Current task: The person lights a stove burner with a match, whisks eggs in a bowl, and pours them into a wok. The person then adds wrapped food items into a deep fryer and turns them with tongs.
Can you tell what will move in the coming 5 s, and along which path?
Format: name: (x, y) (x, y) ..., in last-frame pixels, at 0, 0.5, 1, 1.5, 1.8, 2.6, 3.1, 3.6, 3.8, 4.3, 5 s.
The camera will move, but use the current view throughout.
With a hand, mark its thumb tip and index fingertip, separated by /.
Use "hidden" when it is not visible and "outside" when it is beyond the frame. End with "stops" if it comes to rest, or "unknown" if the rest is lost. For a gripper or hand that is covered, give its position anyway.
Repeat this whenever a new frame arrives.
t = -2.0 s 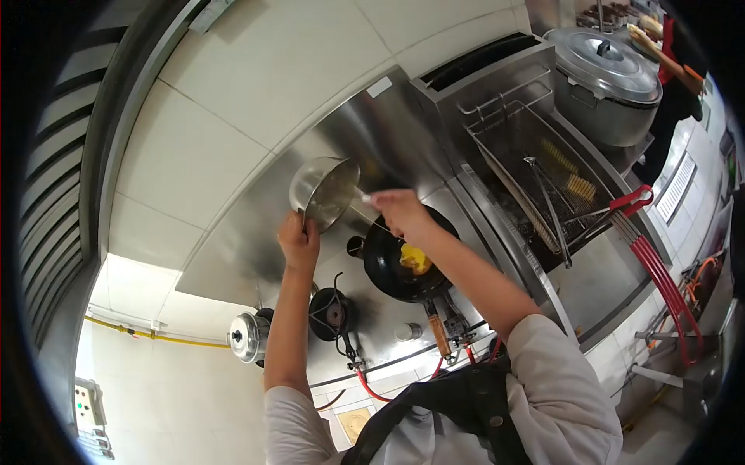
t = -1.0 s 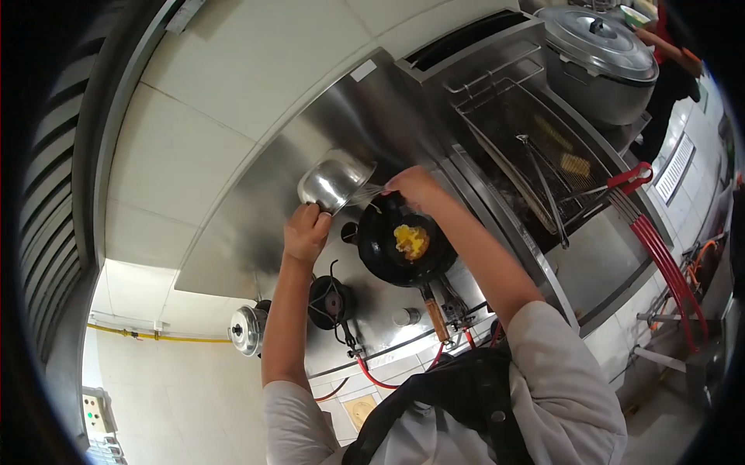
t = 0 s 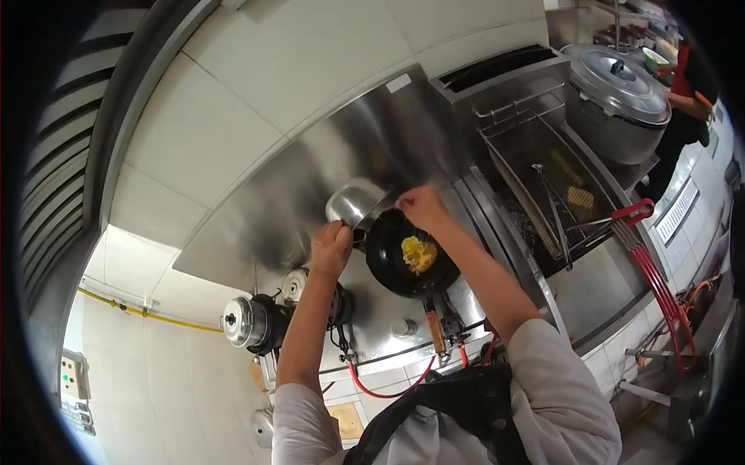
steel mixing bowl: (357, 205) (354, 202) (349, 200) (346, 209) (356, 216) (363, 340) stops
wire whisk: (385, 208) (382, 213) (374, 218) (406, 216) (403, 234) (368, 351) hidden hidden hidden hidden hidden
left hand: (348, 235)/(345, 239) (346, 231)/(342, 237) (339, 225)/(331, 232) (338, 233)/(335, 237) (345, 241)/(341, 244) (354, 354)/(352, 355) (392, 393)/(394, 390) (562, 381)/(560, 380) (602, 367)/(598, 366) (663, 280)/(658, 282) (691, 255)/(689, 264)
right hand: (399, 205)/(398, 204) (400, 214)/(398, 215) (400, 235)/(403, 233) (424, 236)/(426, 233) (414, 247)/(414, 243) (374, 394)/(381, 379) (496, 427)/(500, 423) (590, 424)/(585, 424) (636, 385)/(633, 382) (699, 301)/(696, 307) (726, 210)/(726, 212)

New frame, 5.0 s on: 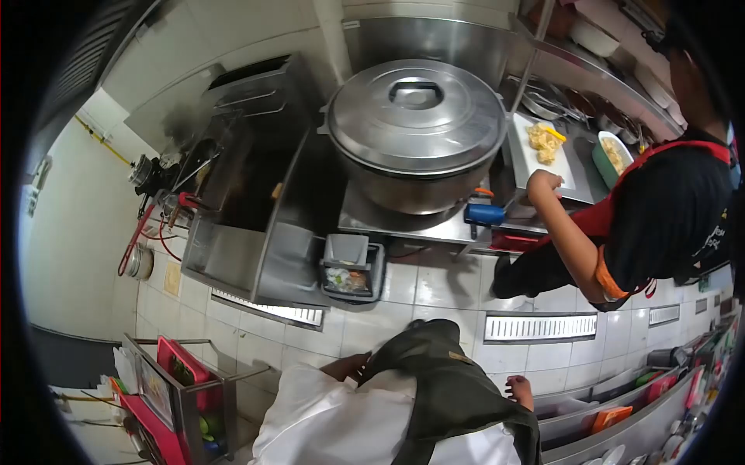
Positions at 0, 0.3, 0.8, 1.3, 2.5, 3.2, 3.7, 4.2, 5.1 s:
red-handled tongs: hidden hidden hidden hidden (180, 199) (240, 199) (254, 188) (253, 174) (247, 192)
yellow tofu block: (277, 191) (277, 191) (277, 191) (277, 191) (277, 191) (263, 198) (261, 195) (243, 186) (218, 163)
left hand: (378, 350)/(371, 354) (438, 331)/(429, 340) (560, 333)/(556, 334) (393, 373)/(395, 375) (284, 358)/(288, 364) (263, 338)/(267, 342) (279, 362)/(282, 368) (266, 345)/(269, 348) (262, 351)/(266, 354)
right hand: (507, 379)/(506, 380) (558, 348)/(556, 346) (577, 337)/(577, 339) (452, 299)/(453, 296) (175, 206)/(175, 199) (225, 200)/(229, 196) (243, 186)/(247, 180) (241, 171)/(246, 160) (233, 191)/(239, 197)

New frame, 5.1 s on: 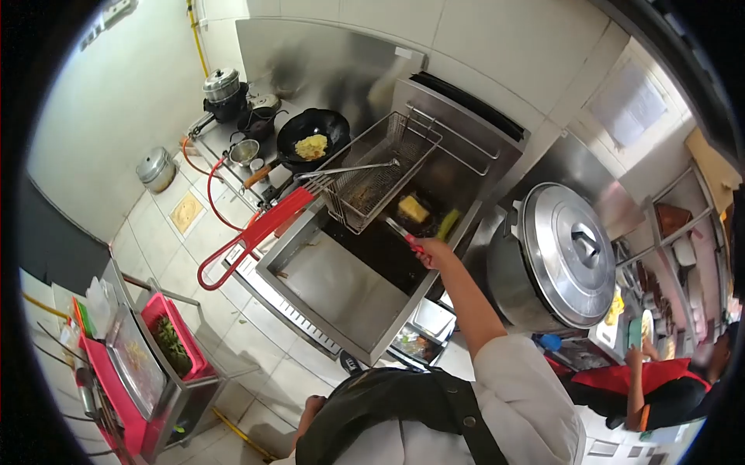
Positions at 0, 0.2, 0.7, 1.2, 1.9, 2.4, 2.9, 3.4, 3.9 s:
red-handled tongs: (409, 238) (392, 232) (400, 227) (397, 220) (413, 228) (425, 247) (409, 247) (413, 267) (423, 247)
brown fried food piece: hidden hidden hidden hidden (382, 217) (392, 229) (393, 234) (386, 246) (378, 248)
right hand: (411, 239)/(414, 250) (391, 229)/(393, 240) (402, 225)/(404, 234) (397, 216)/(398, 227) (421, 235)/(432, 242) (441, 256)/(451, 247) (427, 262)/(433, 260) (429, 277)/(435, 272) (433, 258)/(446, 253)

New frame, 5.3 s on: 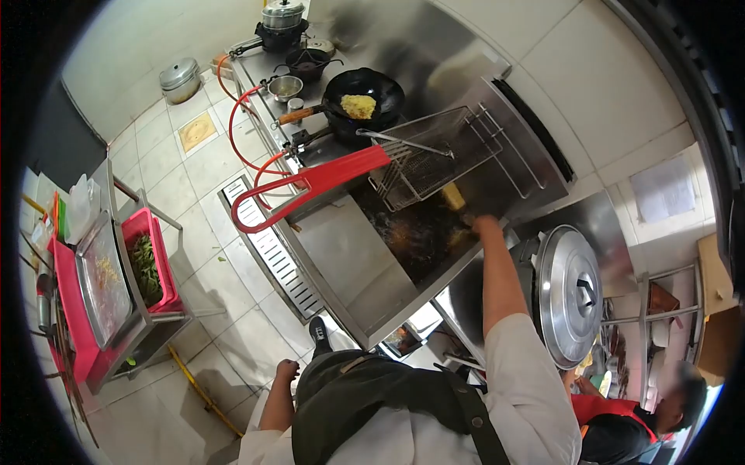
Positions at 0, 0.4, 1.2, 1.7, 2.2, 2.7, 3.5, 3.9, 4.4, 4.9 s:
red-handled tongs: (468, 221) (478, 233) (420, 252) (408, 251) (435, 249) (450, 252) (440, 263) (452, 252) (469, 247) (458, 248)
long green vegetable piece: (458, 237) (444, 229) (399, 249) (385, 251) (390, 252) (404, 241) (425, 238) (435, 233) (450, 239) (467, 229)
left hand: (297, 363)/(297, 365) (296, 368)/(297, 370) (298, 365)/(298, 366) (293, 363)/(293, 365) (295, 367)/(295, 368) (291, 363)/(291, 365) (291, 359)/(292, 361) (294, 359)/(295, 361) (287, 360)/(290, 362) (281, 357)/(283, 360)
right hand: (476, 226)/(479, 225) (490, 236)/(498, 242) (445, 266)/(445, 266) (426, 266)/(428, 266) (456, 254)/(458, 243) (466, 258)/(469, 252) (453, 278)/(462, 276) (464, 267)/(475, 263) (483, 261)/(490, 258) (461, 261)/(477, 263)

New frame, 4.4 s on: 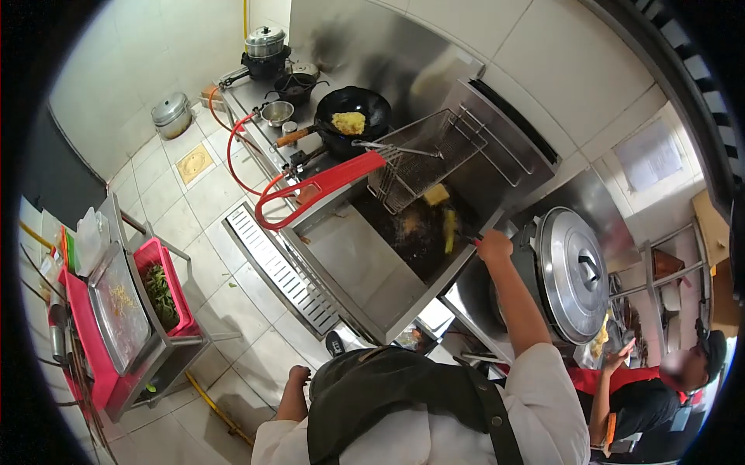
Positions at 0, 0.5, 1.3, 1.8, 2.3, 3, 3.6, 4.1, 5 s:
red-handled tongs: (469, 238) (458, 240) (419, 200) (417, 200) (417, 200) hidden hidden hidden hidden
long green vegetable piece: (449, 230) (463, 218) hidden hidden hidden hidden hidden hidden hidden
left hand: (308, 369)/(311, 372) (302, 367)/(304, 370) (308, 379)/(309, 383) (226, 339)/(229, 345) (184, 213)/(189, 217) (175, 134)/(178, 135) (184, 123)/(183, 124) (202, 120)/(202, 122) (197, 116)/(196, 119)
right hand: (482, 246)/(489, 243) (462, 247)/(476, 248) (447, 208)/(457, 196) (349, 304)/(340, 299) (160, 138)/(161, 144) (227, 91)/(233, 91) (285, 126)/(294, 128) (300, 123)/(307, 126) (306, 109)/(316, 109)

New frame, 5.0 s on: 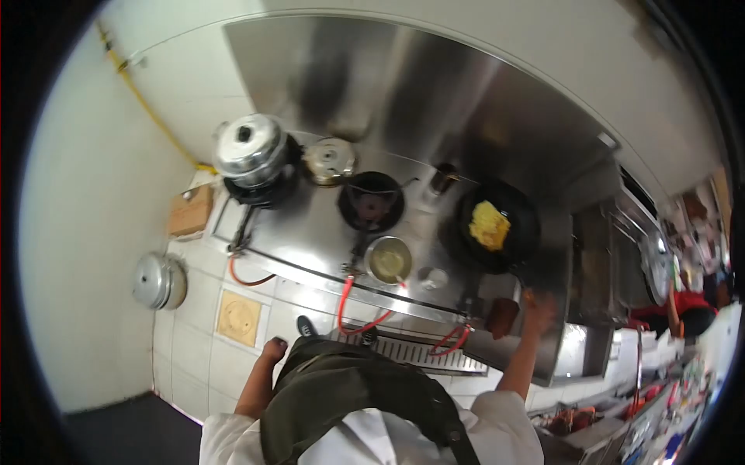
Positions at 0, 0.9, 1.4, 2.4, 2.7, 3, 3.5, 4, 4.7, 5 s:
left hand: (285, 343)/(283, 344) (211, 245)/(213, 243) (212, 245)/(212, 242) (209, 245)/(211, 241) (203, 253)/(201, 251) (215, 332)/(217, 335) (234, 305)/(233, 305) (306, 375)/(299, 374) (459, 378)/(458, 375) (488, 401)/(485, 401)
right hand: (535, 300)/(549, 297) (267, 317)/(271, 308) (246, 316)/(250, 306) (257, 324)/(261, 313) (260, 326)/(264, 316) (265, 332)/(270, 323) (319, 409)/(328, 404) (376, 451)/(384, 446) (473, 447)/(477, 445) (489, 449)/(489, 448)

